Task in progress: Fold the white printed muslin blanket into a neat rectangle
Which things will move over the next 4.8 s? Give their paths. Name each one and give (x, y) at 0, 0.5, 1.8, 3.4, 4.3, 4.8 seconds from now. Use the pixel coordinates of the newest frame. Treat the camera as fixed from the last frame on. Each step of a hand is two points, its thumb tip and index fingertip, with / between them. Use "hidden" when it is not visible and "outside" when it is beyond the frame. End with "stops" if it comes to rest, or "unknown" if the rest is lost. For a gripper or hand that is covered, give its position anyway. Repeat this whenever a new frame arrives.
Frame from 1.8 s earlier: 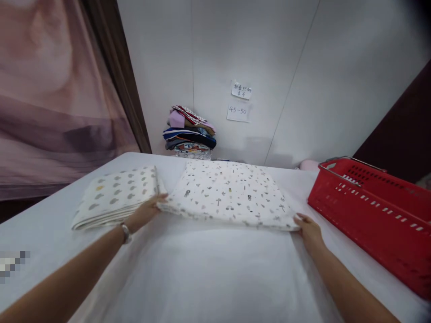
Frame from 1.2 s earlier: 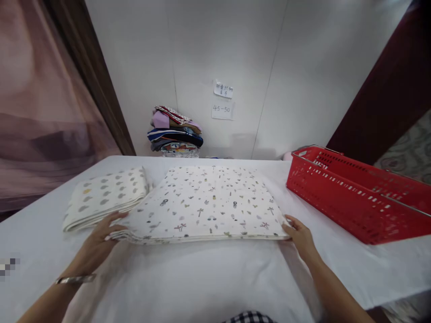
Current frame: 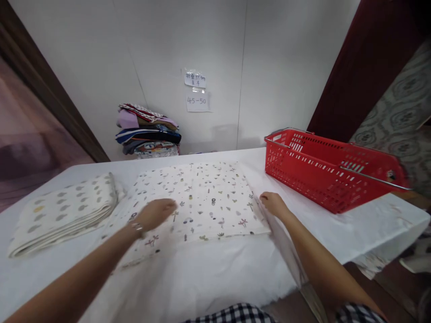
white printed muslin blanket: (189, 203) (188, 199) (192, 197) (197, 199) (192, 203) (188, 204)
left hand: (176, 207)/(175, 211) (242, 179)/(240, 181) unknown
right hand: (263, 199)/(259, 199) (253, 198)/(253, 198) (257, 196)/(257, 198) (254, 204)/(258, 209) (254, 206)/(258, 209) (253, 212)/(256, 214)

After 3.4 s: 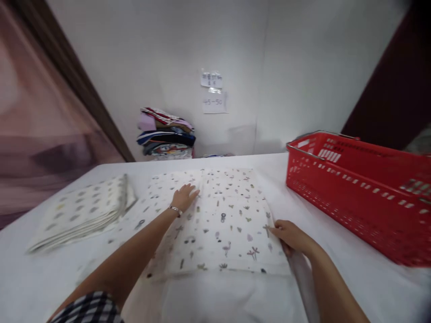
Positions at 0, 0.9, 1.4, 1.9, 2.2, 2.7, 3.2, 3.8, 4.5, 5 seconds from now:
white printed muslin blanket: (201, 214) (195, 218) (191, 218) (190, 221) (192, 219) (196, 219) (198, 219) (196, 213) (188, 216) (183, 219)
left hand: (196, 192)/(194, 187) (120, 228)/(108, 236) unknown
right hand: (268, 229)/(274, 236) (269, 232)/(274, 237) (267, 240)/(272, 243) (247, 215)/(246, 210) (244, 218)/(247, 206) (233, 188)/(239, 182) (224, 178)/(229, 173) (218, 191)/(223, 184) (244, 214)/(244, 203) (289, 262)/(284, 260)

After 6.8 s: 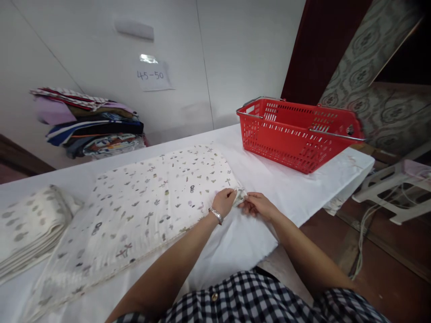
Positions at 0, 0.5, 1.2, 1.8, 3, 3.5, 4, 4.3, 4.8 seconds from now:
left hand: (236, 191)/(237, 198) (242, 197)/(242, 201) (239, 203)/(244, 201) (220, 209)/(228, 202) (243, 200)/(245, 200) (239, 208)/(242, 202) (208, 218)/(209, 216) (199, 222)/(205, 216) (193, 224)/(205, 216)
right hand: (243, 197)/(241, 201) (244, 197)/(242, 202) (244, 193)/(245, 204) (246, 196)/(248, 204) (244, 194)/(246, 204) (247, 198)/(250, 205) (247, 199)/(252, 206) (247, 200)/(252, 206) (248, 200)/(255, 203)

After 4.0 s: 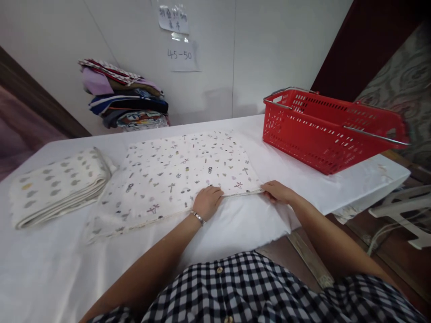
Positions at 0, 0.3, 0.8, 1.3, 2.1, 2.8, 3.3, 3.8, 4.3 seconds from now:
left hand: (222, 196)/(223, 195) (214, 198)/(219, 194) (208, 199)/(219, 194) (221, 199)/(224, 199) (222, 201)/(226, 201) (225, 203)/(228, 199) (224, 201)/(226, 203) stops
right hand: (260, 187)/(264, 194) (260, 187)/(265, 194) (261, 187)/(267, 192) (241, 200)/(237, 199) (239, 199)/(237, 197) (240, 200)/(239, 200) (259, 184)/(258, 185) (258, 183)/(261, 185) (257, 181)/(261, 183)

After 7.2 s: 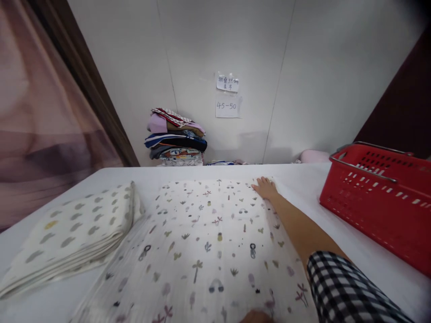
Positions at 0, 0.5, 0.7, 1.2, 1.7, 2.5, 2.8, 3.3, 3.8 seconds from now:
white printed muslin blanket: (215, 235) (217, 235) (218, 235) (217, 235) (219, 239) (215, 266) (216, 267) (215, 264) (215, 259)
right hand: (253, 185)/(257, 180) (229, 190)/(232, 183) (224, 191)/(227, 182) (252, 211)/(254, 199) (274, 239)/(273, 220) outside/(222, 315) outside outside outside

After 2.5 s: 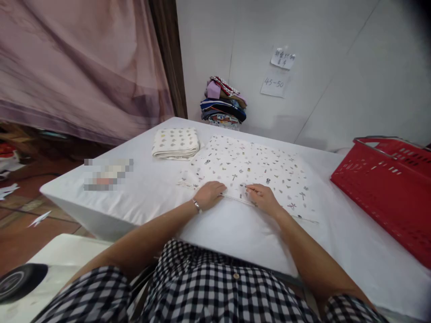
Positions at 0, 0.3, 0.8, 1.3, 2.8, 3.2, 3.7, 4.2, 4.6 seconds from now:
left hand: (222, 196)/(228, 190) (223, 195)/(225, 195) (226, 191)/(225, 193) (235, 196)/(235, 198) (240, 197)/(242, 198) (240, 198)/(240, 198) (239, 198)/(238, 201) (240, 201)/(242, 196) (242, 198)/(241, 199)
right hand: (249, 190)/(244, 189) (249, 205)/(245, 199) (251, 199)/(247, 201) (251, 198)/(248, 200) (249, 197)/(245, 197) (250, 201)/(244, 196) (276, 210)/(268, 201) (266, 207)/(262, 205) (266, 203)/(261, 204)

